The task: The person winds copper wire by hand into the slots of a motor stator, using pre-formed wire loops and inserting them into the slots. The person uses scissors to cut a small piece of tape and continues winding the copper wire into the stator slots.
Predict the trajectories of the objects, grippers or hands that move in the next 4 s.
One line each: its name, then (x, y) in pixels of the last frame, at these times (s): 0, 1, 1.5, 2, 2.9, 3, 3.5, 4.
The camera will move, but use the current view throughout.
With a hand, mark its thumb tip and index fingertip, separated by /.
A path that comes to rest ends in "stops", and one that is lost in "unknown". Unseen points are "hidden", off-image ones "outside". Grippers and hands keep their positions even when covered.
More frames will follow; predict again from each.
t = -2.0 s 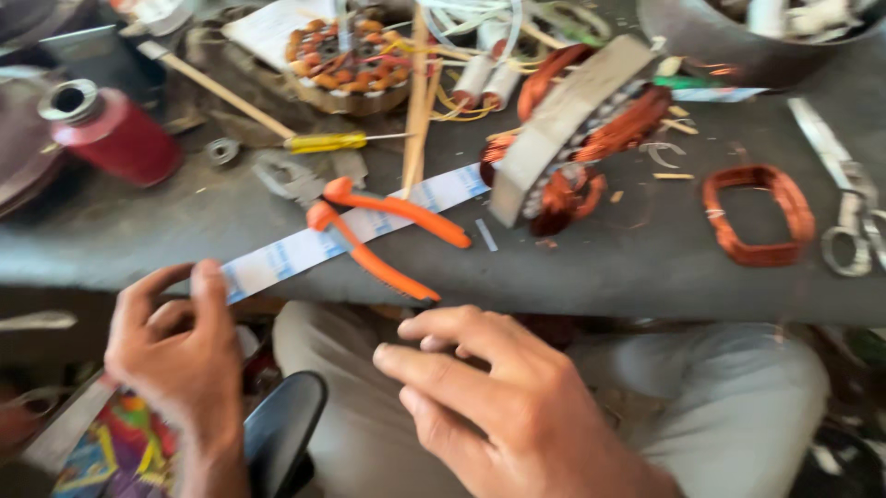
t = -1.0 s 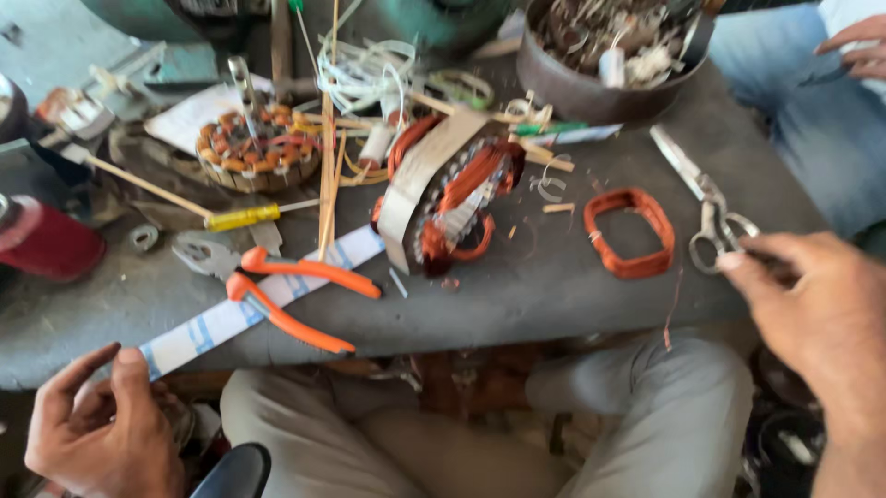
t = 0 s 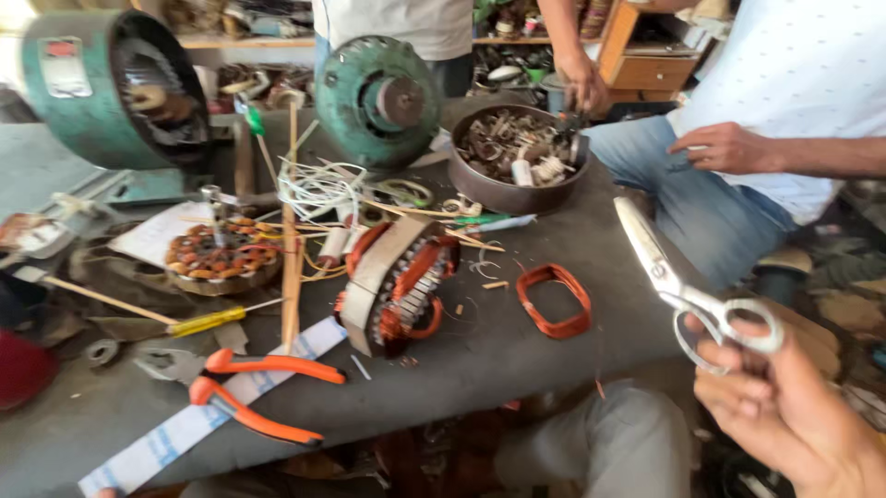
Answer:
metal scissors: (685, 295) outside outside outside outside outside (213, 482) (160, 371)
long white and blue tape strip: (215, 408) (264, 362) (259, 368) (254, 371) (252, 370) (252, 369) (250, 369) (286, 367)
left hand: (184, 454)/(187, 466) (133, 447)/(149, 441) (134, 451)/(150, 445) (127, 453)/(147, 448) (124, 454)/(145, 447) (125, 453)/(144, 448) (119, 455)/(140, 448) (114, 458)/(120, 447)
right hand: (743, 327)/(702, 337) outside outside outside outside outside outside (148, 447)/(162, 423)

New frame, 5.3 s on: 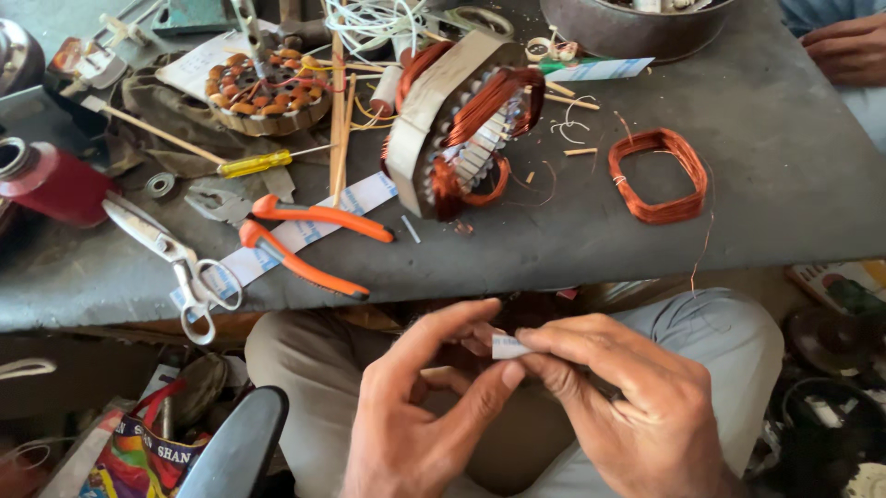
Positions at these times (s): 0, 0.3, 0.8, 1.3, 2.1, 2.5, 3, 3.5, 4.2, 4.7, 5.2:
small white and blue tape piece: (509, 346) (521, 337) (536, 310) (514, 140) (572, 129) (541, 168) (542, 169) (532, 150) hidden hidden hidden
left hand: (514, 371)/(498, 320) (525, 350)/(516, 315) (514, 321)/(515, 289) (362, 59)/(358, 59) (437, 141)/(446, 129) (432, 145)/(436, 126) (431, 143)/(432, 128) (426, 146)/(432, 124) (434, 144)/(436, 117) (435, 143)/(436, 114) (439, 146)/(438, 82)
right hand: (533, 356)/(538, 326) (545, 348)/(549, 322) (534, 335)/(534, 299) (520, 158)/(532, 141) (563, 149)/(562, 137) (516, 200)/(524, 177) (525, 211)/(532, 196) (511, 193)/(521, 179) (474, 181)/(502, 172) (476, 180)/(507, 163) (478, 172)/(505, 145)

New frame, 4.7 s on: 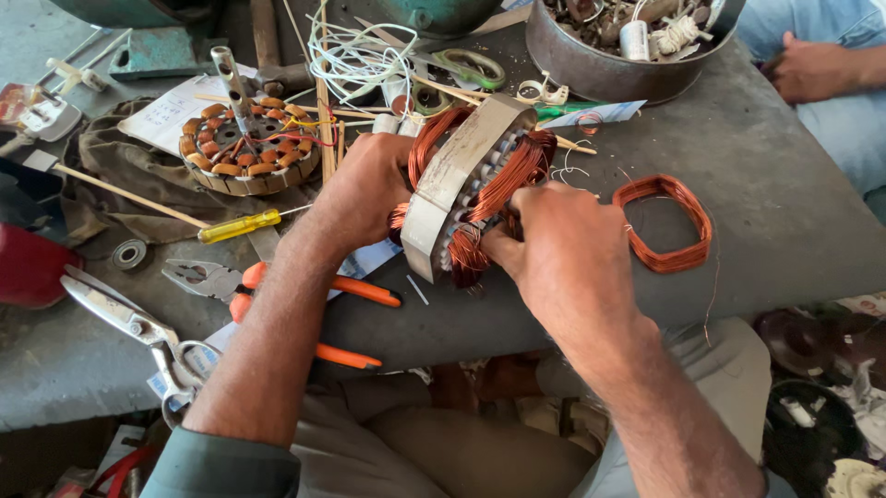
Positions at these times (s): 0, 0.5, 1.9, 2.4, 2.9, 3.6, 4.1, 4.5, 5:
small white and blue tape piece: hidden hidden hidden hidden hidden (543, 207) (515, 216) stops
left hand: (440, 199)/(440, 168) (443, 200)/(439, 133) (437, 210)/(445, 174) (447, 207)/(456, 165) (440, 195)/(443, 172) (450, 202)/(446, 180) stops
right hand: (488, 241)/(520, 222) (491, 234)/(518, 205) (492, 231)/(523, 222) (501, 224)/(524, 224) (514, 214)/(529, 208) (544, 216)/(562, 203) (511, 230)/(521, 208) (505, 226)/(518, 209) (507, 221)/(520, 204)

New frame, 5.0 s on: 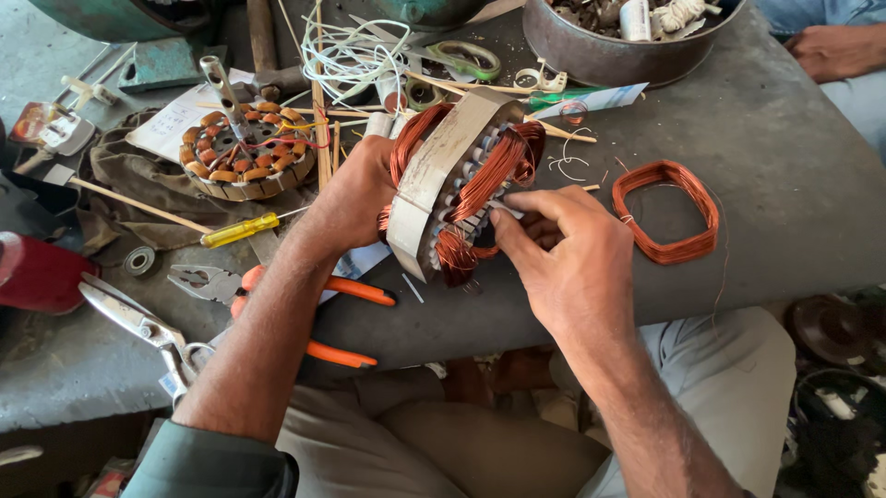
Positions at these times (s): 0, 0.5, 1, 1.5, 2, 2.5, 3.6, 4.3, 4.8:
left hand: (445, 200)/(443, 182) (447, 204)/(443, 182) (446, 205)/(444, 184) (439, 201)/(438, 178) (439, 207)/(440, 180) (440, 205)/(438, 181) (435, 200)/(427, 161) (435, 202)/(430, 152) (441, 207)/(421, 140)

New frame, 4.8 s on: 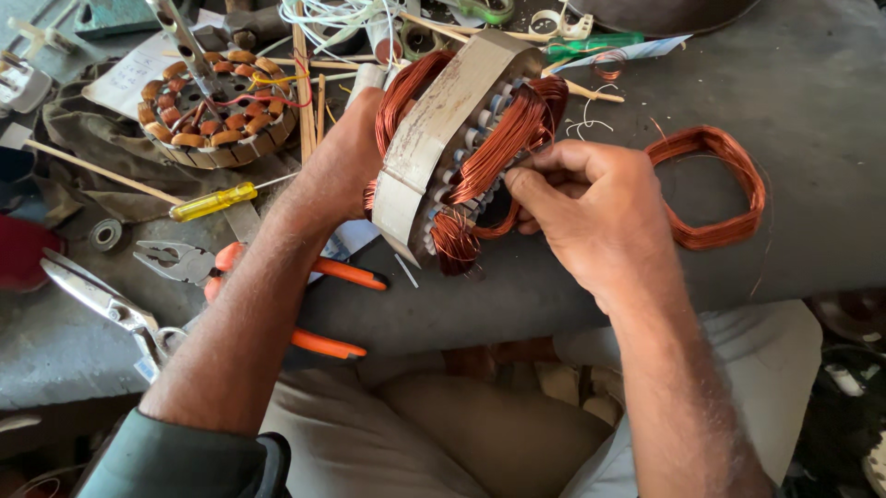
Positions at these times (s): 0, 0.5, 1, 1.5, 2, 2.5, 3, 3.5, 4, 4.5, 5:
motor stator with copper coils: (460, 149) (455, 153) (457, 156) (458, 156) (462, 143) (462, 143) (462, 143) (462, 143) (480, 144) (486, 143) (487, 148)
short wooden wedge: (611, 152) (611, 152) (611, 152) (611, 152) (611, 152) (611, 152) (574, 159) (537, 167) hidden hidden hidden
left hand: (440, 174)/(416, 95) (438, 188)/(427, 106) (433, 183)/(410, 103) (443, 180)/(426, 79) (284, 224)/(284, 210) (279, 394)/(264, 376) (275, 393)/(259, 374) (302, 231)/(292, 213) (443, 153)/(455, 113) (438, 165)/(427, 126) (438, 156)/(453, 139)
right hand: (511, 178)/(514, 175) (511, 178)/(509, 177) (509, 182)/(512, 181) (514, 183)/(525, 184) (704, 153)/(668, 156) (637, 161)/(641, 139) (584, 151)/(591, 145) (540, 189)/(541, 171) (523, 178)/(528, 181) (529, 173)/(532, 180) (528, 179)/(536, 178)

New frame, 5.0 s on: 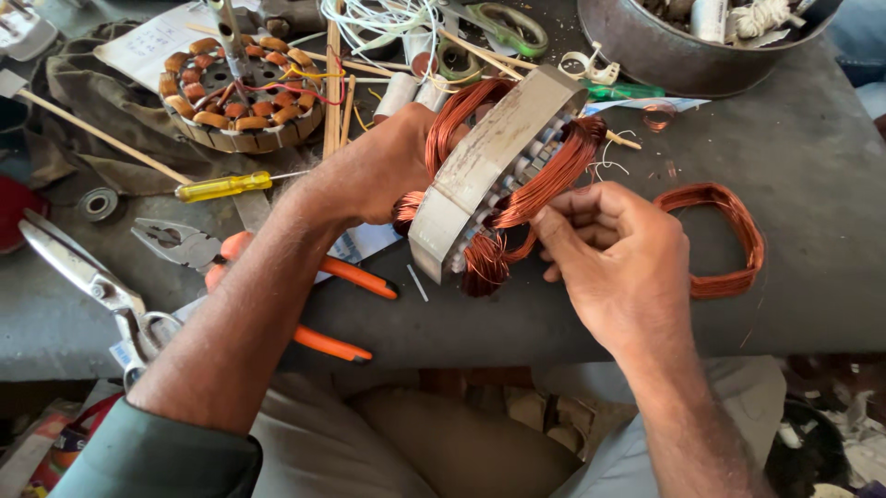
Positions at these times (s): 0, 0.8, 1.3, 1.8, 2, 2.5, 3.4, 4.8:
left hand: (451, 174)/(467, 159) (462, 174)/(475, 159) (459, 165)/(461, 160) (465, 189)/(472, 175) (469, 182)/(468, 176) (463, 187)/(480, 173) (477, 190)/(478, 148) (467, 179)/(468, 136)
right hand: (539, 212)/(545, 211) (532, 210)/(548, 201) (534, 206)/(537, 204) (536, 213)/(540, 212) (537, 211)/(541, 200) (532, 219)/(544, 207) (541, 207)/(544, 208) (523, 232)/(543, 216)

